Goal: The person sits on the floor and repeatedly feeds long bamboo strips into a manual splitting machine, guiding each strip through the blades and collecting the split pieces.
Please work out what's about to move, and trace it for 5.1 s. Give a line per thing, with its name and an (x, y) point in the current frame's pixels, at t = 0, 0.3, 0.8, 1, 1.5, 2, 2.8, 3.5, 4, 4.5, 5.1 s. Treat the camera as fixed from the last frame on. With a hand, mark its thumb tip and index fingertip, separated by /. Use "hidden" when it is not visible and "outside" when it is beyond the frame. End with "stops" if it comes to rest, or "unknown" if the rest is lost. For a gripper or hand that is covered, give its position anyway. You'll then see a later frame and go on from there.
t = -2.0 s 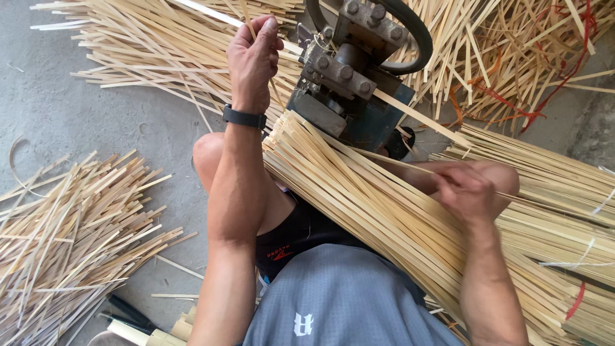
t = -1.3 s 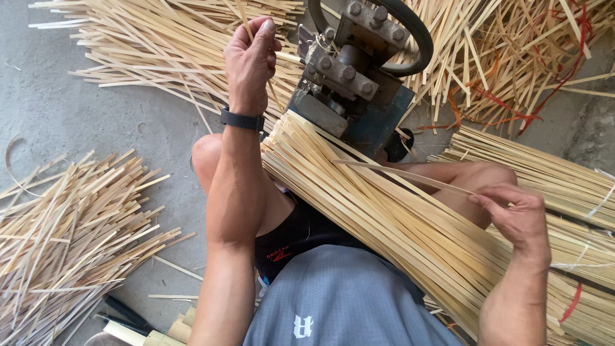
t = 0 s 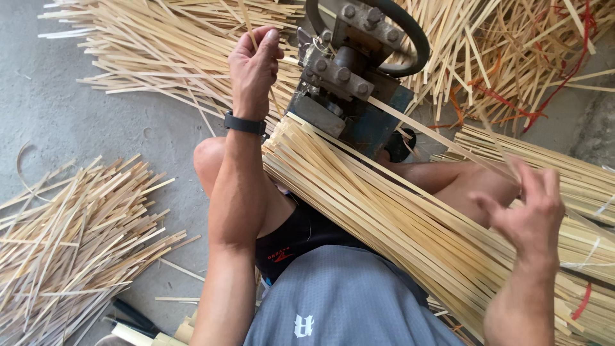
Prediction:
narrow tan bamboo strip: (258, 52) (256, 50) (258, 49) (254, 53) (248, 55) (305, 138) (290, 102) hidden hidden hidden hidden
thin bamboo strip: (471, 156) (462, 129) (459, 115) (437, 135) (233, 21) (233, 21) (233, 21) (233, 16) hidden hidden hidden
long flexible bamboo strip: (500, 146) (521, 158) (529, 145) (532, 177) (511, 148) (425, 143) (512, 108) (557, 144) (572, 157) (435, 86) (403, 218)
left hand: (271, 32)/(275, 32) (269, 30)/(274, 31) (272, 28)/(276, 29) (268, 31)/(272, 31) (267, 33)/(269, 30) (343, 132)/(341, 115) (306, 110)/(305, 87) (271, 24)/(277, 28) outside (233, 28)/outside outside
right hand: (487, 194)/(502, 181) (510, 156)/(513, 152) (523, 142)/(525, 138) (504, 169)/(508, 168) (481, 155)/(510, 143) (416, 142)/(423, 123) (468, 141)/(451, 135) unknown

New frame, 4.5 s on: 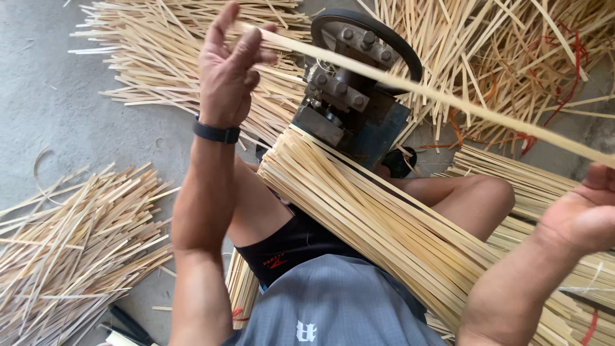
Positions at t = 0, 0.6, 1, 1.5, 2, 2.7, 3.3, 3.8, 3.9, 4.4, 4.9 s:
long flexible bamboo strip: (432, 94) (400, 214) (377, 224) (186, 1) hidden hidden hidden hidden hidden hidden hidden
thin bamboo strip: hidden hidden hidden (422, 202) (423, 175) (433, 141) hidden hidden hidden hidden hidden
thin bamboo strip: hidden hidden hidden hidden hidden hidden hidden (418, 179) (424, 180) (474, 159) (407, 131)
left hand: (249, 37)/(234, 2) (260, 5)/(267, 2) (286, 32)/(297, 24) (191, 5)/outside (316, 26)/(308, 23) (263, 30)/(265, 24) (272, 30)/(273, 31) (275, 36)/(275, 31) stops
right hand: outside (545, 99)/(536, 86) (493, 116)/(505, 90) (593, 110)/(576, 106) (428, 175)/(426, 170) (438, 145)/(442, 140) (400, 196)/(400, 189) (417, 181)/(419, 174) (425, 182)/(427, 177) (485, 169)/(494, 167) (440, 159)/(448, 149)

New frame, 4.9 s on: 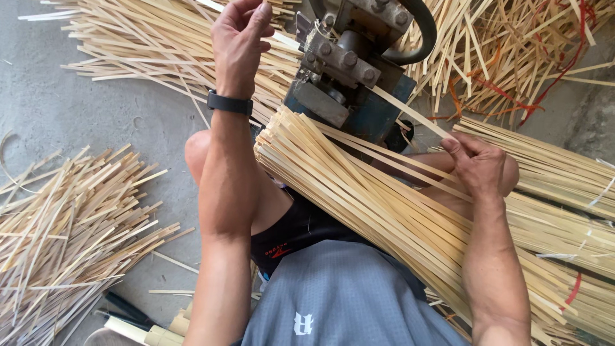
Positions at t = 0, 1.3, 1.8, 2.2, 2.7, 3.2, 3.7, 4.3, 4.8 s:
large bundle of bamboo strips: (402, 217) (402, 217) (402, 217) (402, 217) (402, 217) (412, 214) (419, 201) stops
thin bamboo strip: (413, 115) (304, 48) hidden hidden hidden hidden hidden hidden hidden
thin bamboo strip: hidden (414, 172) (488, 140) (435, 120) (391, 100) hidden hidden hidden hidden
thin bamboo strip: hidden hidden hidden hidden hidden hidden hidden (435, 168) (439, 181)
left hand: (265, 6)/(266, 5) (270, 8)/(269, 1) (275, 6)/outside (273, 5)/outside (273, 6)/outside (278, 8)/(276, 5) (277, 6)/(277, 7) (285, 11)/(281, 4) (289, 12)/(283, 3)
right hand: (444, 142)/(452, 130) (407, 168)/(410, 151) (502, 139)/(506, 143) (450, 123)/(453, 128) (429, 131)/(432, 133) (367, 228)/(370, 171) (402, 176)/(407, 160) (430, 168)/(426, 164) (431, 177)/(432, 177)

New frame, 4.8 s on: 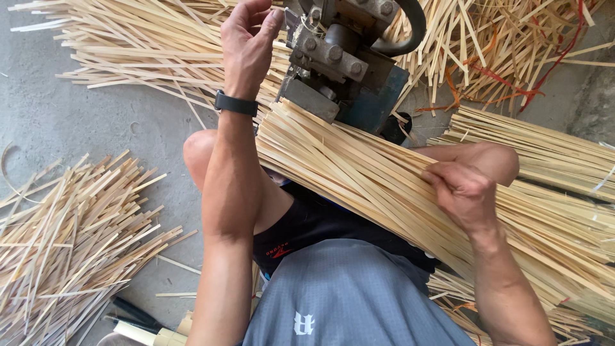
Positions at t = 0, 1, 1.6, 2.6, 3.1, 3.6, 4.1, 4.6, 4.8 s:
thin bamboo strip: (437, 175) (412, 110) hidden hidden hidden hidden hidden hidden hidden
pale flat bamboo strip: hidden hidden hidden (497, 144) (384, 94) (254, 19) (219, 29) stops
pale flat bamboo strip: hidden hidden hidden (433, 157) (433, 157) (437, 155) (479, 131) (480, 39) hidden
left hand: (279, 12)/(273, 3) (269, 8)/outside (272, 7)/outside (271, 7)/outside (272, 10)/outside (252, 2)/(264, 3) outside outside outside
right hand: (429, 172)/(430, 171) (409, 111)/(410, 107) (449, 132)/(457, 128) (499, 152)/(504, 145) (436, 120)/(437, 118) (431, 152)/(428, 153) (491, 132)/(496, 132) (531, 37)/(542, 24) (418, 129)/(424, 111)

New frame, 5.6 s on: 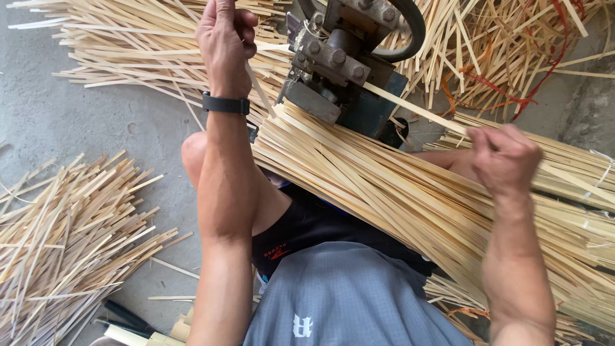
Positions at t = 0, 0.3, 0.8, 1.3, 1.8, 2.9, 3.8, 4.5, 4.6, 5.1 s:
pale flat bamboo strip: (233, 37) (238, 33) (246, 40) (247, 38) (250, 39) (252, 40) (256, 41) (255, 40) (256, 38) (251, 41)
thin bamboo strip: (461, 130) (401, 106) (202, 21) hidden hidden hidden hidden hidden hidden hidden
thin bamboo strip: hidden hidden hidden (440, 168) (436, 119) hidden hidden hidden hidden hidden
thin bamboo strip: hidden hidden hidden hidden hidden (424, 160) (440, 123) (215, 17) hidden hidden
thin bamboo strip: hidden hidden hidden hidden hidden hidden hidden hidden (437, 164) (484, 141)
left hand: outside/(241, 10) (258, 5)/(259, 4) outside/(258, 4) outside/(250, 5) outside/(253, 7) outside/(257, 8) outside/(262, 10) outside/(258, 8) outside/(259, 8) outside/(255, 17)
right hand: (473, 128)/(473, 132) (430, 116)/(431, 119) (408, 160)/(410, 158) (431, 168)/(434, 167) (445, 123)/(445, 122) (410, 154)/(410, 150) (451, 123)/(457, 124) (415, 161)/(420, 154) (424, 160)/(429, 156) (507, 151)/(511, 148)

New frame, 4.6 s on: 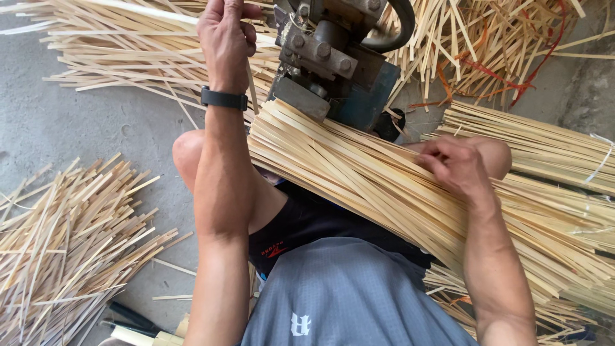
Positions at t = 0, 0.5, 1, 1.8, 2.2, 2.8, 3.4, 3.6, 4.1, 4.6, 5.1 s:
thin bamboo strip: (432, 159) (479, 133) (407, 105) hidden hidden hidden hidden hidden hidden hidden hidden
thin bamboo strip: hidden hidden hidden (444, 159) (443, 162) (431, 122) (266, 41) hidden hidden hidden hidden
thin bamboo strip: hidden hidden hidden hidden hidden hidden hidden (483, 152) (411, 111) hidden hidden
thin bamboo strip: hidden hidden hidden hidden hidden hidden hidden hidden hidden (439, 158) (493, 142)
right hand: (419, 154)/(424, 150) (501, 143)/(505, 139) (431, 120)/(431, 118) (445, 162)/(447, 156) (438, 161)/(440, 158) (446, 122)/(445, 124) (425, 153)/(426, 151) (502, 144)/(493, 156) (419, 116)/(420, 117) (422, 152)/(423, 150) (512, 149)/(515, 148)

